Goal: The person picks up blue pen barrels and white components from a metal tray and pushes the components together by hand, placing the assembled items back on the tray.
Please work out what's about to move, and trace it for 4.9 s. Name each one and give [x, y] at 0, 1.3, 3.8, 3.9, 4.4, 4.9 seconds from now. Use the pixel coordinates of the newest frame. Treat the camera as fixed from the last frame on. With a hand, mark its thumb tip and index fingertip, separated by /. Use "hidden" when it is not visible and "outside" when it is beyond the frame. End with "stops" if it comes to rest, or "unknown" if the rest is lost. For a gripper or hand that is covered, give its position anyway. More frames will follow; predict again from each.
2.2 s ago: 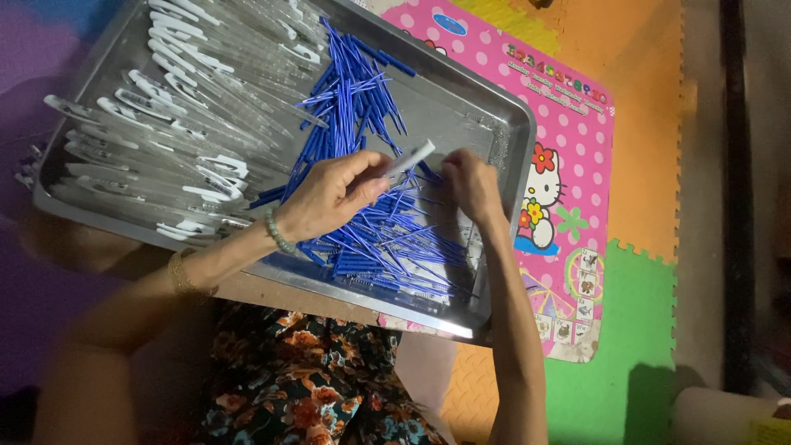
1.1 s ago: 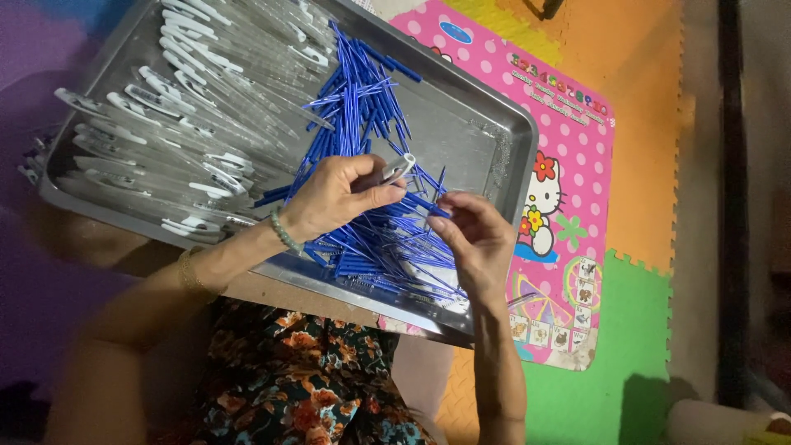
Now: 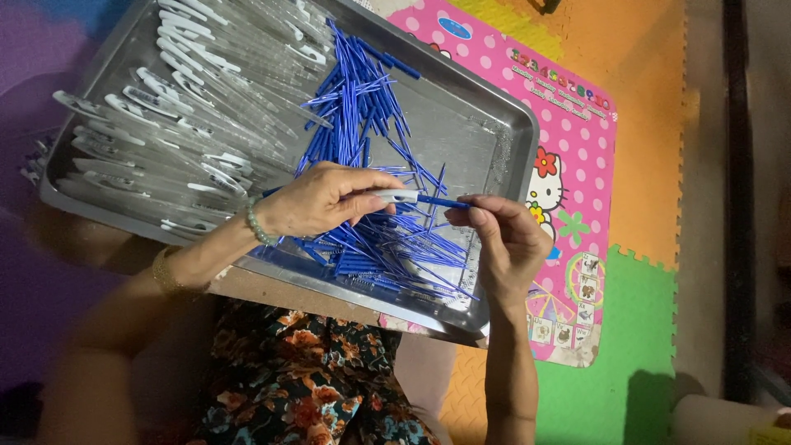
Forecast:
thin blue ink refill: hidden hidden [445, 165] [455, 166] [454, 172] [416, 142]
left hand: [381, 201]/[404, 190] [388, 216]/[409, 200] unknown
right hand: [470, 210]/[474, 201] [442, 205]/[461, 192] [445, 184]/[446, 172] [451, 186]/[453, 177] [453, 207]/[457, 205] [467, 193]/[473, 191]

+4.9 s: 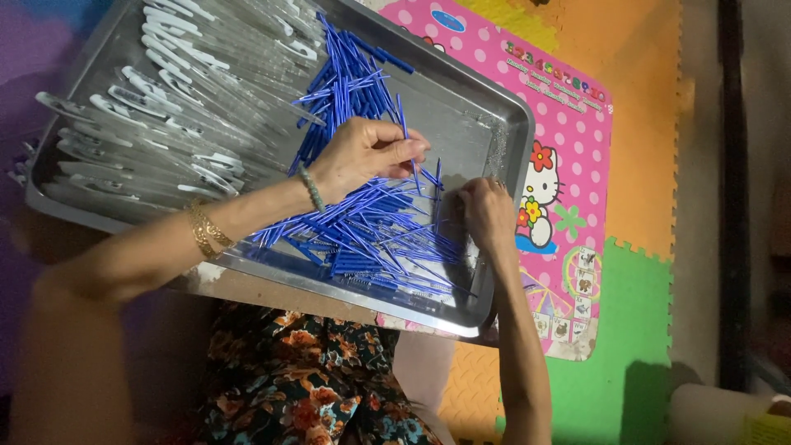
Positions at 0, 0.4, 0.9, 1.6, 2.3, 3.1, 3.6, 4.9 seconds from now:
thin blue ink refill: [408, 143] [409, 145] [411, 147] [414, 147] [424, 169] [475, 184] [490, 208] [488, 209]
clear pen barrel with white clip: hidden hidden hidden hidden hidden [297, 54] [356, 130] [381, 162]
left hand: [421, 144]/[427, 142] [420, 138]/[427, 139] [421, 140]/[427, 144] [427, 145]/[436, 144] [433, 183]/[437, 181] [304, 56]/[309, 5] [338, 112]/[336, 86] [359, 144]/[357, 140]
right hand: [462, 192]/[469, 189] [423, 205]/[438, 193] [427, 198]/[440, 192] [416, 204]/[430, 195] [408, 201]/[421, 191] [429, 194]/[441, 187] [434, 196]/[450, 192] [416, 187]/[448, 154]

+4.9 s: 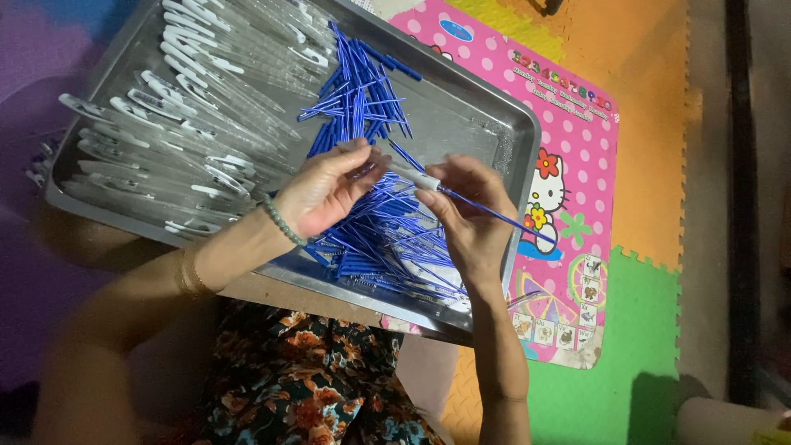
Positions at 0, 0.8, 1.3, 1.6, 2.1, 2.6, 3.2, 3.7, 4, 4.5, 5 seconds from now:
clear pen barrel with white clip: [388, 166] [379, 165] [357, 150] [354, 151] [364, 168] [372, 194] stops
short blue pen plunger: hidden hidden hidden [391, 129] [393, 171] [409, 186] [447, 177] [440, 184] [438, 192] [433, 195] [430, 194]
left hand: [367, 148]/[365, 144] [391, 184]/[399, 163] [371, 160]/[376, 138] [369, 162]/[373, 142] [396, 185]/[399, 173] [403, 217]/[399, 176] [396, 201]/[421, 177] [390, 202]/[419, 176] [392, 205]/[421, 178] [391, 209]/[408, 195] [392, 210]/[407, 193]
right hand: [421, 190]/[454, 158] [468, 130]/[435, 116] [388, 141]/[390, 132] [395, 137]/[400, 133] [400, 197]/[406, 185] [392, 194]/[396, 168] [475, 163]/[474, 163] [462, 179]/[454, 166] [448, 189]/[445, 178] stops

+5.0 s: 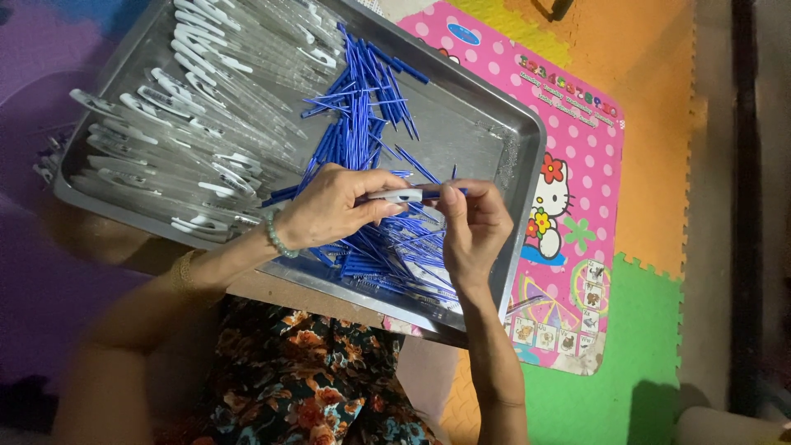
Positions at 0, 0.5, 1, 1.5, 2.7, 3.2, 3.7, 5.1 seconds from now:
clear pen barrel with white clip: [374, 197] [377, 198] [375, 197] [382, 200] [387, 205] [390, 207] [381, 203] [373, 208]
short blue pen plunger: [436, 194] [430, 194] [427, 193] [434, 194] [457, 203] [445, 206] [483, 207] [450, 207]
left hand: [398, 209]/[413, 193] [400, 207]/[415, 189] [399, 208]/[414, 189] [403, 211]/[417, 192] [401, 216]/[419, 197] [401, 218]/[421, 201] [391, 215]/[412, 197] [384, 220]/[411, 194]
right hand: [451, 187]/[453, 185] [429, 196]/[428, 187] [433, 191]/[425, 184] [444, 191]/[435, 189] [480, 196]/[472, 195] [448, 205]/[439, 203] [534, 209]/[526, 206] [484, 205]/[483, 198]

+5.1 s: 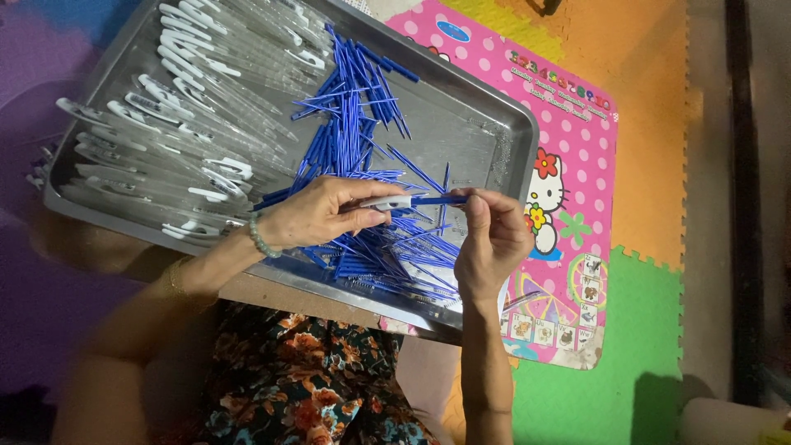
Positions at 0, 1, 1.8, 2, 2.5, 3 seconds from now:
clear pen barrel with white clip: [365, 204] [373, 210] [375, 203] [376, 205] [380, 216] [215, 119]
short blue pen plunger: [441, 200] [436, 210] [425, 202] [431, 200] [428, 202] [237, 99]
left hand: [376, 215]/[402, 189] [386, 221]/[411, 201] [389, 214]/[411, 195] [388, 216]/[408, 198] [386, 214]/[408, 208] [218, 244]/[220, 150]
right hand: [475, 197]/[474, 190] [453, 208]/[458, 204] [424, 214]/[422, 195] [432, 206]/[430, 196] [438, 204]/[440, 186] [418, 182]/[428, 141]

